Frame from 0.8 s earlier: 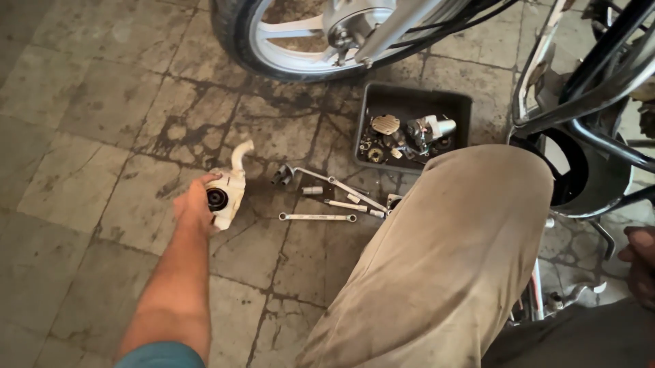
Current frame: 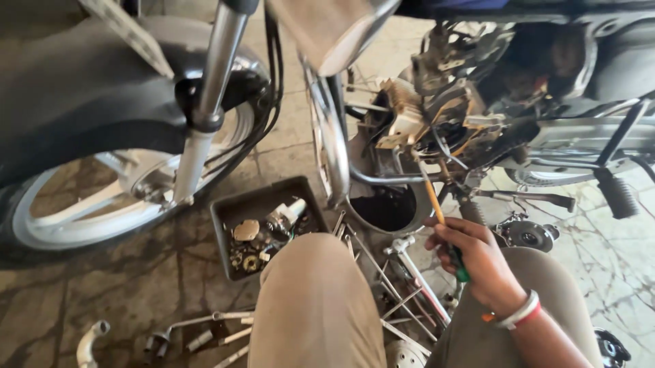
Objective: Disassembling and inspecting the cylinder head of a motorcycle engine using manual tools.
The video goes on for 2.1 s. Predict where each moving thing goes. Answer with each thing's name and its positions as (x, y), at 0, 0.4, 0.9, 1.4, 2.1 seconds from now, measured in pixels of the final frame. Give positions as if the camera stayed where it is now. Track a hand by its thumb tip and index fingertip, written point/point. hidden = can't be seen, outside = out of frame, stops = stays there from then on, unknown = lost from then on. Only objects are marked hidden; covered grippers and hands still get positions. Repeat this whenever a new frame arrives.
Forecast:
screwdriver with yellow shaft and green handle: (440, 217) (436, 181) (438, 161) (431, 149) (450, 150)
left hand: (117, 267)/(112, 270) (82, 287)/(76, 288) (42, 313)/(37, 315) (383, 229)/(382, 224) (387, 259)/(369, 240)
right hand: (441, 227)/(427, 226) (440, 188)/(426, 192) (443, 165)/(428, 170) (423, 159)/(417, 159) (445, 160)/(440, 161)

